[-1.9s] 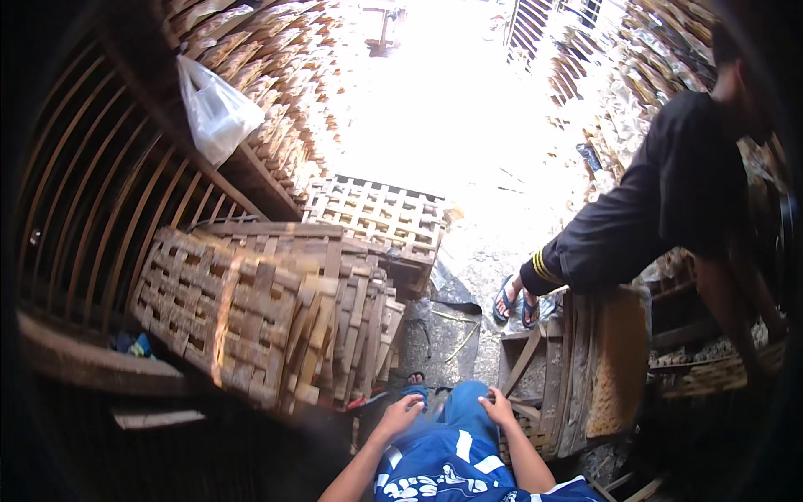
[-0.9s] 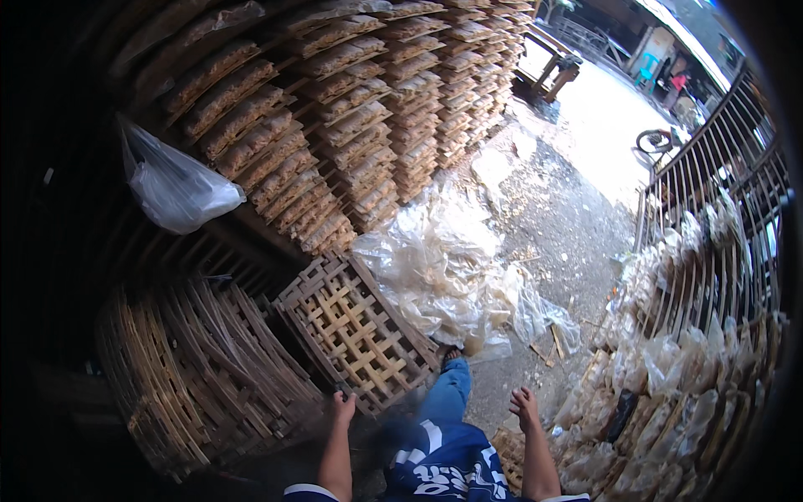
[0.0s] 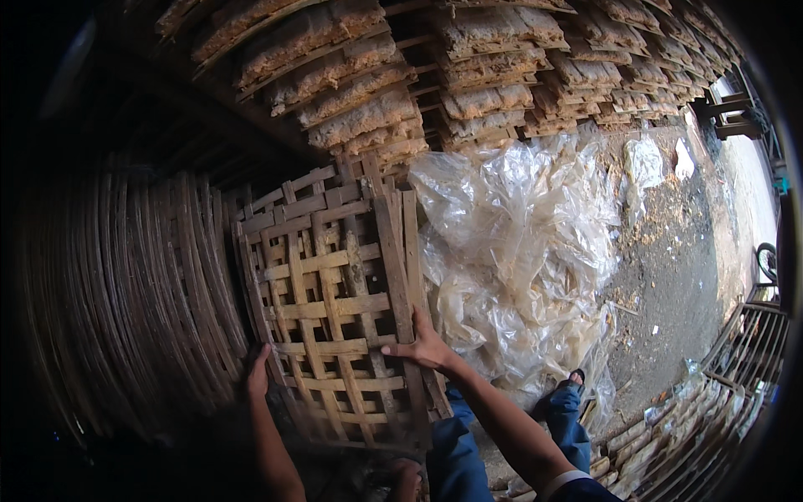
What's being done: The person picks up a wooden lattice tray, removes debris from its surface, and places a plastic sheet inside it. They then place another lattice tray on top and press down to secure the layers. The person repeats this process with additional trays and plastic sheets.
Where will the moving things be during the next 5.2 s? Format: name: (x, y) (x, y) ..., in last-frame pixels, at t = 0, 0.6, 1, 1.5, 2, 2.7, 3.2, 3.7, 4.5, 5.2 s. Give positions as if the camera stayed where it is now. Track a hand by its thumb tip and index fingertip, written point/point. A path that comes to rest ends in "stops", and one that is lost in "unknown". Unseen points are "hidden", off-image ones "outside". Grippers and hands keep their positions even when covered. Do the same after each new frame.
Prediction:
stack of woven bamboo lattice trays: (333, 314) (338, 311) (350, 323) (357, 337) (348, 339) (615, 284) (731, 273) (729, 218) (676, 198) (667, 198)
single woven bamboo lattice tray: (326, 311) (331, 310) (344, 323) (351, 338) (335, 353) (627, 292) (738, 273) (735, 218) (680, 198) (673, 195)
left hand: (267, 342)/(269, 341) (252, 346)/(256, 347) (254, 354)/(270, 352) (269, 339)/(282, 340) (286, 332)/(298, 333) (556, 270)/(539, 263) (696, 242)/(677, 237) (702, 191)/(689, 191) (656, 192)/(643, 198) (658, 208)/(642, 216)
right hand: (381, 351)/(405, 299) (393, 346)/(403, 304) (416, 354)/(420, 311) (431, 361)/(421, 325) (446, 403)/(436, 339) (682, 380)/(657, 323) (763, 321)/(745, 294) (759, 252)/(740, 236) (700, 193)/(687, 199) (689, 181)/(682, 181)

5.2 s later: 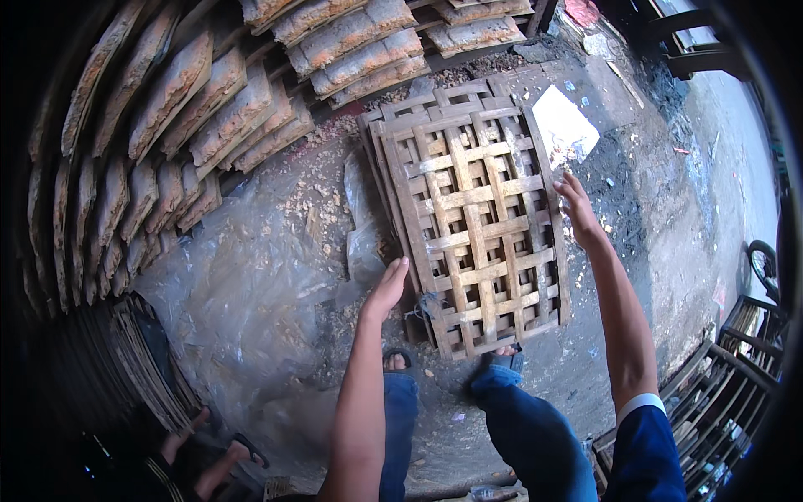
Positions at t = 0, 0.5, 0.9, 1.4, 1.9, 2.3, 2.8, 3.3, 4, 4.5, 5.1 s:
left hand: (405, 254)/(401, 256) (178, 385)/(194, 361) unknown

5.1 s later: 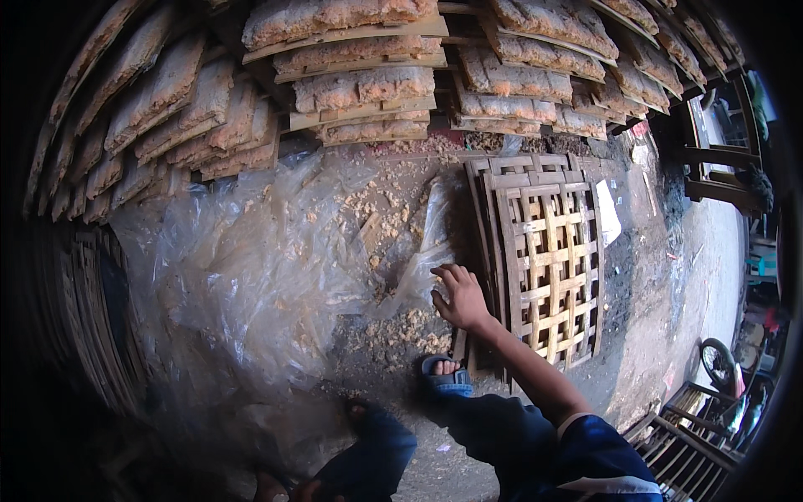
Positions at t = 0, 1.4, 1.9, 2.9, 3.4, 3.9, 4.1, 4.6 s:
single woven bamboo lattice tray: (553, 266) (557, 278) (565, 279) (339, 296) (354, 311) (364, 317) stops
left hand: (342, 498)/(317, 482) (302, 279)/(300, 253) (295, 255)/(287, 229) (240, 259)/(258, 244) (275, 292)/(286, 271) (283, 301)/(294, 280) stops
right hand: (436, 294)/(435, 271) (526, 285)/(537, 279) (656, 301)/(652, 271) (404, 290)/(413, 267) (370, 298)/(380, 283) (380, 300)/(388, 288) stops

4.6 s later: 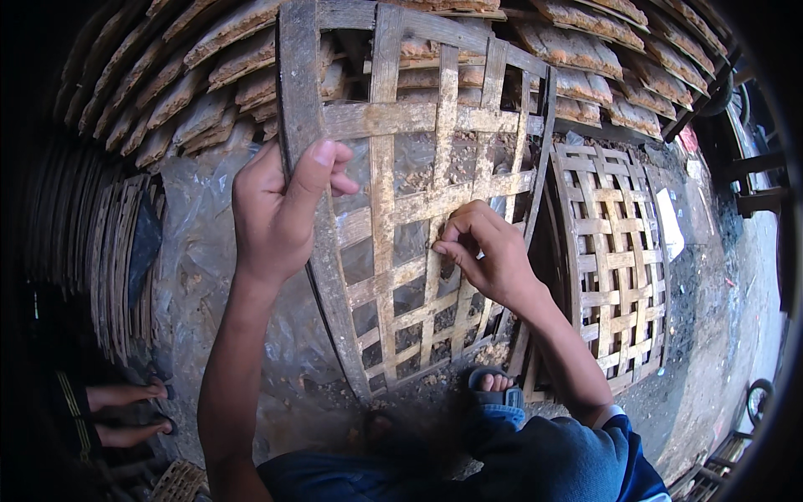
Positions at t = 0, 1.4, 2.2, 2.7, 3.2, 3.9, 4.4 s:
left hand: (323, 146)/(341, 154) (346, 140)/(356, 154) (339, 133)/(353, 150) (330, 138)/(344, 153) (323, 138)/(338, 153) (335, 136)/(348, 153) (311, 141)/(332, 159)
right hand: (440, 248)/(453, 232) (418, 287)/(425, 273) (430, 291)/(436, 274) (414, 286)/(422, 278) (484, 258)/(482, 255) (437, 289)/(451, 274) (433, 284)/(444, 277)

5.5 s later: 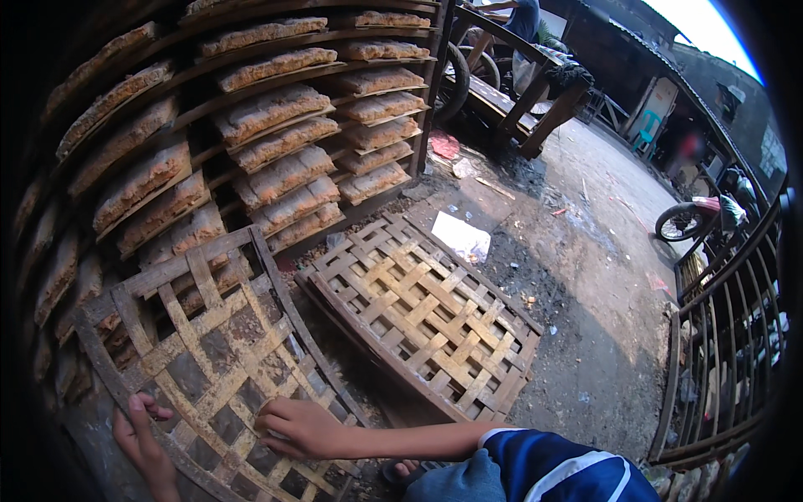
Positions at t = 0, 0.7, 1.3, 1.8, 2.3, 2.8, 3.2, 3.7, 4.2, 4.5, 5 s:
single woven bamboo lattice tray: (226, 389) (210, 396) (210, 403) stops
left hand: (129, 396)/(146, 404) (140, 397)/(159, 400) (148, 386)/(162, 399) (144, 402)/(160, 415) stops
right hand: (268, 440)/(263, 426) (281, 427)/(280, 422) (211, 333)/(208, 327) (232, 391)/(223, 389) (234, 384)/(230, 382) (247, 354)/(238, 350) (229, 399)/(240, 366) (229, 377)/(236, 363) (230, 375)/(224, 349) (229, 386)/(226, 349) (234, 398)/(219, 372)

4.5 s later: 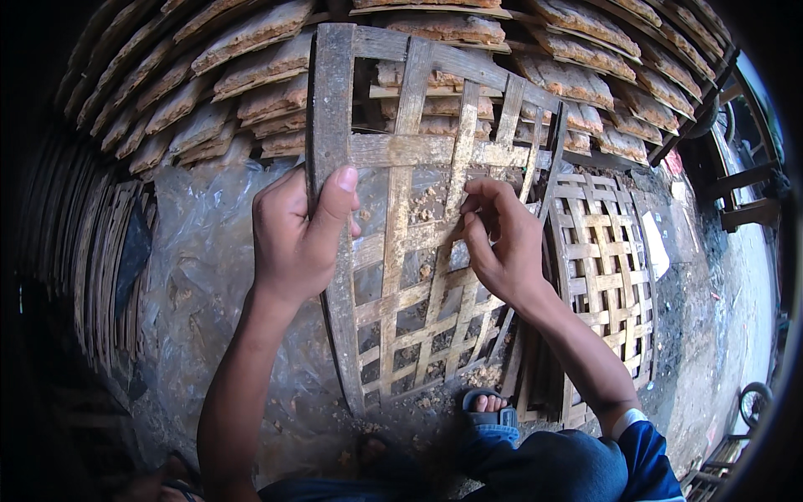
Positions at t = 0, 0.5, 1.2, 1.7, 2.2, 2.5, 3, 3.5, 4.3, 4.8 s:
single woven bamboo lattice tray: (430, 228) (434, 229) (438, 226) (440, 226) (444, 229) (441, 226) (432, 227) (438, 233) (432, 229) (449, 228)
left hand: (346, 170)/(346, 205) (353, 172)/(350, 205) (370, 174)/(359, 208) (373, 173)/(363, 205) (377, 169)/(368, 204) (371, 170)/(365, 206) (368, 171)/(363, 205) (364, 173)/(361, 211) (357, 171)/(355, 205) (387, 167)/(376, 203)
right hand: (446, 226)/(467, 189) (451, 240)/(465, 205) (424, 283)/(416, 265) (431, 280)/(418, 262) (430, 288)/(424, 266) (422, 291)/(420, 268) (417, 291)/(416, 272) (414, 284)/(415, 273) (401, 290)/(407, 273) (416, 287)/(422, 271)

